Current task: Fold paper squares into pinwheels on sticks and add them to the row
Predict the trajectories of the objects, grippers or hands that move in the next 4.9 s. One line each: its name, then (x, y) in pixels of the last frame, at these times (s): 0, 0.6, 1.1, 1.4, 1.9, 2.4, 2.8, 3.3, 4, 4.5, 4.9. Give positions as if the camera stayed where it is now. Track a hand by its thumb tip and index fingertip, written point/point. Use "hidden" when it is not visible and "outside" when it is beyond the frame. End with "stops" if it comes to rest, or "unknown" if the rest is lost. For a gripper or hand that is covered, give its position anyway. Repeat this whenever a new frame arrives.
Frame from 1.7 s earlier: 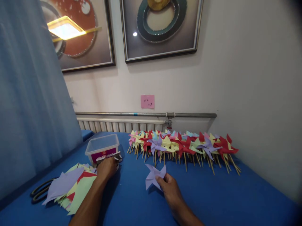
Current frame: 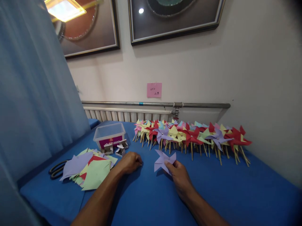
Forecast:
small metal pin: hidden hidden (141, 165) (142, 164) (142, 164) (141, 165) hidden hidden (153, 159) hidden hidden
left hand: (138, 164)/(142, 165) (139, 164)/(141, 165) (138, 162)/(141, 164) (139, 164)/(142, 165) (139, 163)/(142, 165) (137, 162)/(141, 164) (140, 164)/(143, 166) (140, 163)/(142, 165) (152, 160)/(151, 161) (157, 163)/(157, 165) (157, 163)/(154, 166)
right hand: (163, 160)/(162, 159) (164, 160)/(162, 159) (163, 160)/(162, 159) (163, 160)/(162, 159) (163, 160)/(162, 159) (163, 160)/(162, 159) (163, 160)/(163, 160) (164, 160)/(162, 159) (162, 159)/(161, 160) (158, 161)/(156, 159) (157, 161)/(155, 160)

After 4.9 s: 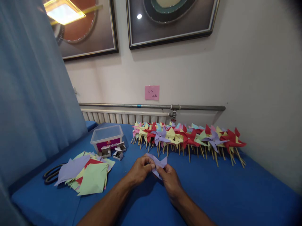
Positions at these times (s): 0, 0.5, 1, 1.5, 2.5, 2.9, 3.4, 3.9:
right hand: (155, 163)/(152, 162) (154, 164)/(152, 164) (154, 164)/(152, 162) (154, 164)/(152, 162) (154, 165)/(153, 163) (156, 165)/(155, 162) (156, 165)/(158, 165) (156, 165)/(159, 165)

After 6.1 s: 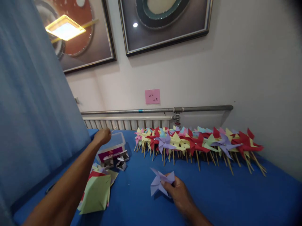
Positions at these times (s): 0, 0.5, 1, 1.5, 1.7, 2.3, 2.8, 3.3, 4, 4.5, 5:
purple paper pinwheel: (161, 182) (162, 177) (164, 174) stops
wooden stick: hidden (143, 161) (151, 167) hidden hidden hidden hidden hidden hidden hidden hidden
left hand: (112, 133)/(112, 136) (142, 162)/(143, 167) (152, 170)/(150, 173) (159, 178)/(156, 183) (160, 179)/(156, 183) (159, 180)/(155, 184) (159, 180)/(155, 185) (158, 180)/(155, 184) (159, 179)/(155, 184) (159, 180)/(158, 185) (162, 180)/(159, 185)
right hand: (161, 179)/(163, 180) (161, 173)/(164, 171) (163, 171)/(167, 171) (162, 171)/(166, 171) (162, 171)/(166, 171) (163, 171)/(165, 171) (162, 172)/(165, 171) (162, 172)/(165, 170) (162, 173)/(165, 171) (163, 171)/(167, 171) (164, 170)/(166, 171)

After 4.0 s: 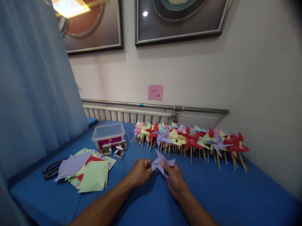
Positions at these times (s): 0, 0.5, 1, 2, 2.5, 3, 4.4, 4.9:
purple paper pinwheel: (161, 163) (163, 162) (162, 161) (153, 145) (169, 139) (188, 139) stops
wooden stick: hidden hidden hidden (151, 163) (170, 154) (188, 153) (187, 156) (187, 156)
small metal pin: hidden hidden hidden (151, 145) (169, 138) (188, 139) hidden hidden
left hand: (155, 168)/(151, 172) (155, 168)/(153, 173) (158, 169)/(155, 172) (155, 160)/(150, 163) (155, 163)/(151, 165) (155, 166)/(151, 168) (149, 172)/(152, 174) (75, 164)/(71, 161)
right hand: (160, 162)/(161, 161) (160, 161)/(163, 161) (161, 160)/(162, 161) (152, 169)/(153, 174) (170, 161)/(169, 165) (188, 158)/(185, 161) (156, 176)/(159, 185) (157, 175)/(159, 181)

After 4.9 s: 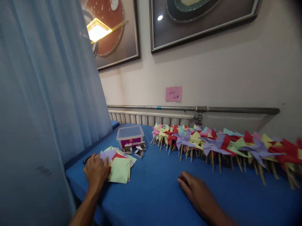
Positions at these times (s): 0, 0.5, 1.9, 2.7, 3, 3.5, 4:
purple paper square: (107, 156) (107, 156) (102, 156) (115, 143) (170, 153) (179, 165) (180, 163)
left hand: (103, 158)/(100, 156) (104, 161)/(101, 162) (97, 156)/(98, 157) (116, 141)/(116, 142) (167, 148)/(162, 153) (167, 152)/(166, 155) (175, 161)/(173, 163)
right hand: (176, 177)/(178, 184) (177, 178)/(177, 183) (176, 176)/(178, 183) (172, 171)/(170, 170) (171, 167)/(169, 153) (181, 161)/(178, 161) (180, 161)/(177, 160)

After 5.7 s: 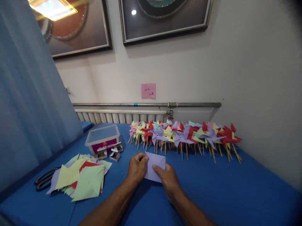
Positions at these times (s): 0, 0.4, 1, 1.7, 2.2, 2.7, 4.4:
left hand: (150, 156)/(147, 162) (147, 154)/(146, 159) (150, 154)/(146, 159) (151, 162)/(153, 162) (152, 164)/(156, 164) (152, 159)/(149, 163) (154, 158)/(146, 165)

